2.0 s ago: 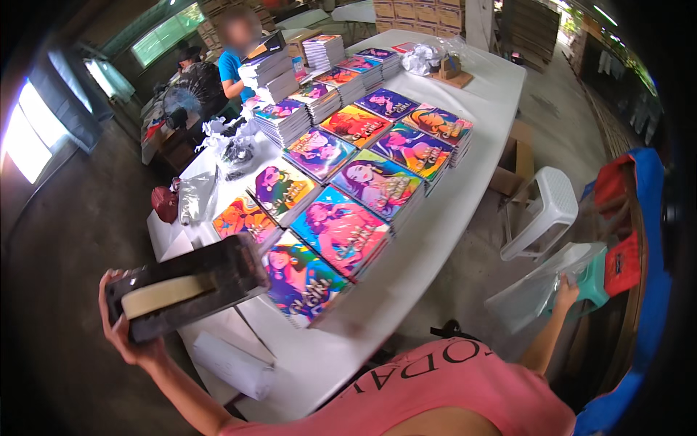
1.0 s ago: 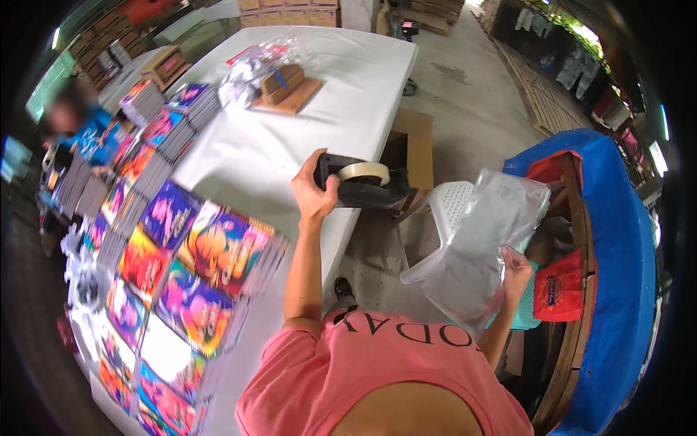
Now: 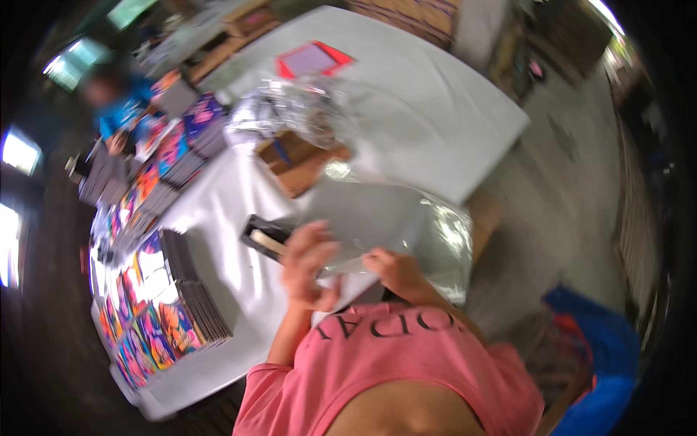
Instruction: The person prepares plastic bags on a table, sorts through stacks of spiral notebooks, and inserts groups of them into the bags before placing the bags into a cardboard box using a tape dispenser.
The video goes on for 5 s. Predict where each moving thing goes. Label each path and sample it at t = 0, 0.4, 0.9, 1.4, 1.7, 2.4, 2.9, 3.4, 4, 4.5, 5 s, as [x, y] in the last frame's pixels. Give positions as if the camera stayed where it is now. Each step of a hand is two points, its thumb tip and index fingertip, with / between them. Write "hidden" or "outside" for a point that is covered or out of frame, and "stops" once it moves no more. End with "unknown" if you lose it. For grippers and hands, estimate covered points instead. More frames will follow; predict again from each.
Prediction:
bunch of clear plastic bags: [387, 234] [377, 235] [352, 246] [354, 242] [368, 238] [394, 223] [388, 223] [389, 212] [385, 204] [373, 213] [377, 212]
open cardboard box: [482, 221] [482, 221] [482, 221] [479, 218] [522, 238] [614, 189] [502, 80] [496, 85] [481, 74] stops
wooden stand: [296, 160] [296, 160] [296, 160] [296, 160] [296, 160] [296, 160] [296, 160] [296, 160] [296, 160] [292, 164] [307, 141]
left hand: [345, 279]/[328, 234] [384, 288]/[390, 249] [360, 276]/[367, 250] [363, 281]/[368, 254] [376, 286]/[385, 255] [401, 276]/[413, 241] [404, 269]/[405, 241] [419, 245]/[407, 218] [406, 255]/[397, 223] [399, 243]/[394, 215] [400, 254]/[389, 234]
right hand: [380, 269]/[371, 259] [490, 266]/[494, 263] [450, 275]/[455, 288] [476, 279]/[478, 285] [517, 303]/[516, 313] [579, 265]/[581, 264] [523, 91]/[519, 105] [494, 87]/[498, 67] [348, 114]/[325, 82] [267, 175]/[266, 173] [282, 160]/[279, 156]

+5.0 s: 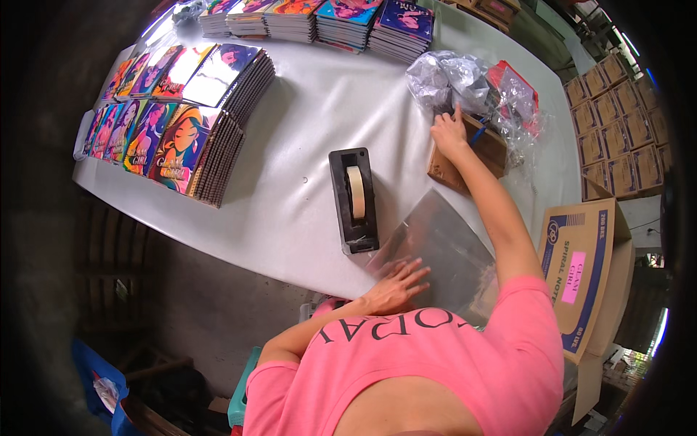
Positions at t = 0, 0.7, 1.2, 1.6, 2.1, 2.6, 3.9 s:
black tape dispenser: [355, 201] [357, 196] [491, 266] [516, 266] [502, 257] stops
bunch of clear plastic bags: [436, 256] [449, 266] [424, 253] [366, 232] [322, 192] [370, 256] [370, 256]
open cardboard box: [586, 278] [586, 278] [586, 278] [586, 278] [584, 292] [573, 299] [563, 288]
left hand: [414, 304]/[427, 284] [406, 288]/[402, 255] [392, 255]/[380, 223] [286, 198]/[287, 166] [295, 117]/[308, 98] [561, 248]/[570, 217] [603, 216]/[598, 210]
right hand: [432, 135]/[432, 128] [347, 239]/[375, 210] [474, 305]/[500, 292] [498, 287]/[516, 290] [591, 322]/[615, 331] [564, 337]/[585, 330] [600, 346]/[590, 345]

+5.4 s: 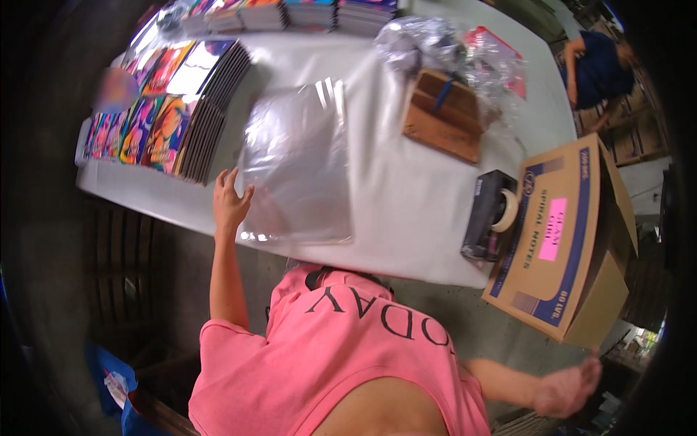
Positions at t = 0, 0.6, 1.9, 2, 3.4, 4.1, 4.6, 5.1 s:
bunch of clear plastic bags: [296, 163] [299, 152] [292, 155] [294, 155] [301, 170] [286, 175] [295, 171] [285, 173]
left hand: [250, 186]/[235, 169] [275, 175]/[270, 155] [235, 171]/[226, 144] [231, 171]/[221, 142] [317, 191]/[318, 165] [296, 173]/[294, 175] [258, 160]/[257, 165] [309, 187]/[295, 155]
right hand: [567, 411]/[593, 373] [296, 206]/[292, 185] [421, 200]/[424, 179] [426, 204]/[429, 185] [331, 180]/[341, 178] [303, 185]/[326, 156] [392, 207]/[397, 195] [324, 192]/[347, 163]

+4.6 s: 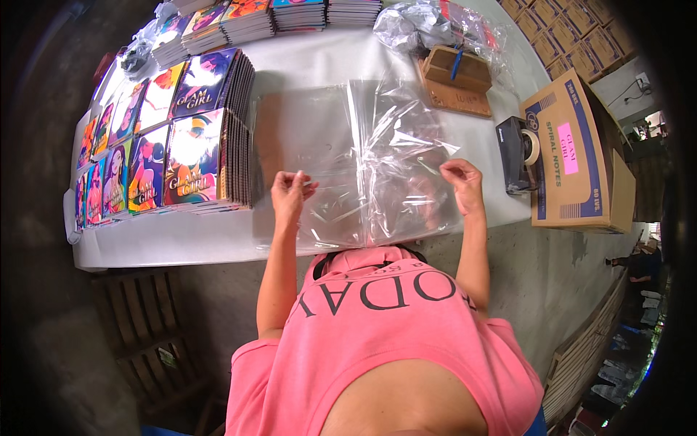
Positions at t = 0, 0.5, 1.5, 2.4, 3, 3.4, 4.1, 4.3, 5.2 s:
left hand: [299, 171]/[298, 177] [371, 177]/[353, 149] [244, 147]/[255, 149] [365, 163]/[352, 134] [390, 168]/[377, 132] [389, 178]/[381, 131] [396, 125]/[378, 103] [402, 135]/[388, 103] [398, 151]/[390, 117]
right hand: [445, 173]/[446, 160] [388, 176]/[405, 142] [359, 180]/[371, 154] [367, 169]/[373, 146] [446, 59]/[435, 49] [454, 58]/[448, 49] [455, 60]/[449, 50] [457, 59]/[451, 49] [461, 87]/[460, 64]

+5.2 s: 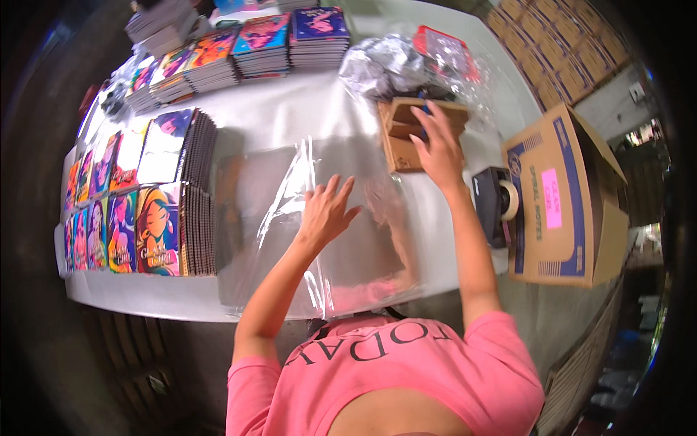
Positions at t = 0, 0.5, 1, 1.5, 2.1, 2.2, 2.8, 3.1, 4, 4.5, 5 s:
black tape dispenser: [495, 205] [496, 205] [463, 231] [443, 248] stops
bunch of clear plastic bags: [314, 227] [310, 234] [309, 234] [283, 241] [305, 227] [304, 229] [282, 238] stops
notebook with girl in orange hat: [159, 229] [159, 229] [159, 229] [159, 229] [159, 229] [159, 229] [168, 235] [120, 311] hidden hidden hidden
notebook with pink girl on navy and orange: [122, 231] [122, 231] [122, 231] [122, 231] [122, 231] [122, 231] [122, 231] [122, 231] [139, 314] [130, 319] [133, 308]
notebook with girl on lime green: [97, 233] [97, 233] [97, 233] [97, 233] [97, 233] [97, 233] [97, 233] [97, 233] [97, 233] [92, 233] [102, 310]
left hand: [357, 216]/[349, 179] [273, 249]/[281, 216] [326, 277]/[332, 246] [238, 238]/[244, 207] [266, 275]/[246, 251] [267, 279]/[248, 255] [147, 324]/[141, 310] [107, 314]/[111, 300] [111, 339]/[111, 318] [115, 342]/[113, 327] [106, 335]/[104, 313]
right hand: [426, 139]/[423, 114] [485, 236]/[520, 233] [443, 255]/[474, 262] [361, 262]/[387, 246] [272, 242]/[273, 214] [269, 241]/[271, 212] [181, 271]/[170, 252] [125, 338]/[114, 319] [92, 284]/[82, 287] [97, 252]/[91, 245] [82, 297]/[72, 277]

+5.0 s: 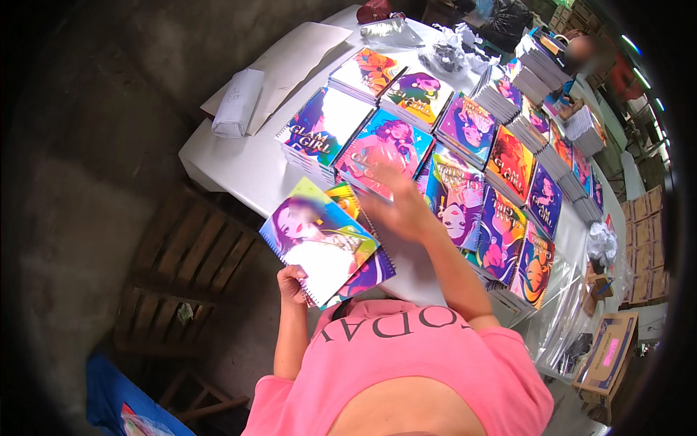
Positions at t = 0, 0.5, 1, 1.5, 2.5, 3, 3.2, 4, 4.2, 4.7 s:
notebook with girl on lime green: [318, 240] [274, 168] hidden hidden hidden hidden hidden hidden hidden hidden
notebook with pink girl on light blue: [383, 150] [312, 219] [255, 231] hidden hidden hidden hidden hidden hidden hidden
notebook with girl in teal jacket: [323, 125] [323, 125] [310, 124] [272, 200] hidden hidden hidden hidden hidden hidden
notebook with orange girl and flowers: [368, 72] [368, 72] [368, 72] [372, 71] [345, 190] hidden hidden hidden hidden hidden
cream notebook with girl in sunglasses: [418, 95] [418, 95] [418, 95] [418, 95] [390, 72] [349, 170] [351, 164] hidden hidden hidden
purple notebook with blue-haired girl: [468, 128] [468, 128] [468, 128] [468, 128] [468, 128] [472, 128] [456, 108] [374, 166] [396, 171] [400, 208]
red and yellow notebook: [511, 163] [511, 163] [511, 163] [511, 163] [511, 163] [511, 163] [511, 163] [504, 156] [512, 120] [429, 135]
left hand: [296, 275]/[313, 243] [225, 214]/[270, 195] [226, 249]/[243, 230] [236, 224]/[249, 197] [283, 177]/[317, 162] [300, 166]/[333, 153] [302, 160]/[334, 147] [331, 165]/[357, 154] [350, 167]/[370, 156] [380, 185]/[404, 170]
right hand: [362, 219]/[366, 177] [355, 175]/[341, 167] [300, 154]/[291, 132] [338, 82]/[352, 61] [401, 110]/[398, 91] [452, 150]/[464, 132] [461, 131]/[460, 114] [503, 172]/[511, 165] [517, 153]/[523, 138] [453, 189]/[451, 165]

